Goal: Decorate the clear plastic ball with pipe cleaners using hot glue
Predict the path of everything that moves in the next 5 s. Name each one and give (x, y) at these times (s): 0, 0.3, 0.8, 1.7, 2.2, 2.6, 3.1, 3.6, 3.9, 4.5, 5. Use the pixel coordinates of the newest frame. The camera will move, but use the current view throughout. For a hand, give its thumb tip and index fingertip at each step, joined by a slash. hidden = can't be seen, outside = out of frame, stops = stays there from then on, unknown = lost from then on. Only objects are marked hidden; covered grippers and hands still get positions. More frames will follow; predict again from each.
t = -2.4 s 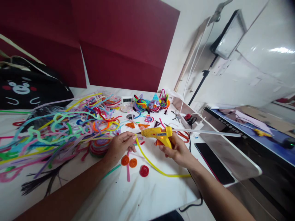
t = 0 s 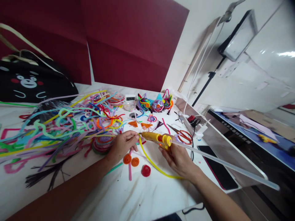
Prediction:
yellow hot glue gun: (158, 139) (160, 136) (159, 138) (160, 135) (159, 138) (159, 138) (162, 134) (161, 136) (160, 138) stops
right hand: (162, 149)/(166, 152) (163, 148)/(164, 145) (162, 149)/(161, 144) (162, 147)/(165, 144) (162, 149)/(164, 146) (162, 149)/(165, 148) (164, 145)/(165, 141) (163, 148)/(165, 143) (163, 150)/(168, 151) (163, 150)/(165, 149) (163, 150)/(166, 149)

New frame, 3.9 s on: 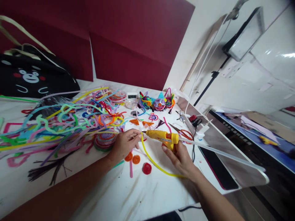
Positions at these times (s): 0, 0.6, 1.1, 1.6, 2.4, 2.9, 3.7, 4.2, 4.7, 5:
yellow hot glue gun: (164, 136) (163, 138) (164, 137) (166, 135) (167, 134) (165, 135) (170, 137) (174, 142) stops
right hand: (165, 148)/(170, 149) (165, 149)/(167, 148) (164, 149)/(168, 147) (165, 147)/(167, 141) (167, 145)/(168, 139) (164, 147)/(166, 139) (170, 145)/(171, 141) (158, 144)/(157, 144) (144, 144)/(143, 148) (144, 143)/(143, 146)

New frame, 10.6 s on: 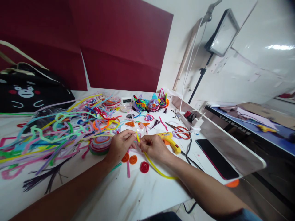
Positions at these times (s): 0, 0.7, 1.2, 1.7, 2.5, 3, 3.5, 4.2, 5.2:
yellow pipe cleaner: (154, 165) (141, 139) (140, 135) (140, 136) (141, 136) stops
left hand: (137, 135)/(136, 136) (134, 130)/(131, 132) (133, 129)/(131, 132) (135, 130)/(132, 132) (136, 133)/(133, 133) stops
right hand: (141, 146)/(142, 149) (144, 142)/(143, 142) (146, 138)/(145, 139) (146, 136)/(146, 138) (148, 137)/(147, 139) stops

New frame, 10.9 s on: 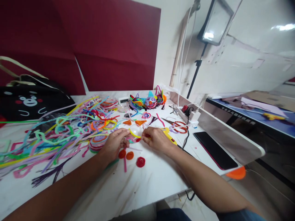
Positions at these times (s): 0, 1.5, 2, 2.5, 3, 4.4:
left hand: (132, 131)/(128, 134) (132, 131)/(128, 134) (132, 131)/(128, 133) (129, 131)/(127, 132) (128, 129)/(125, 131) (125, 128)/(124, 131)

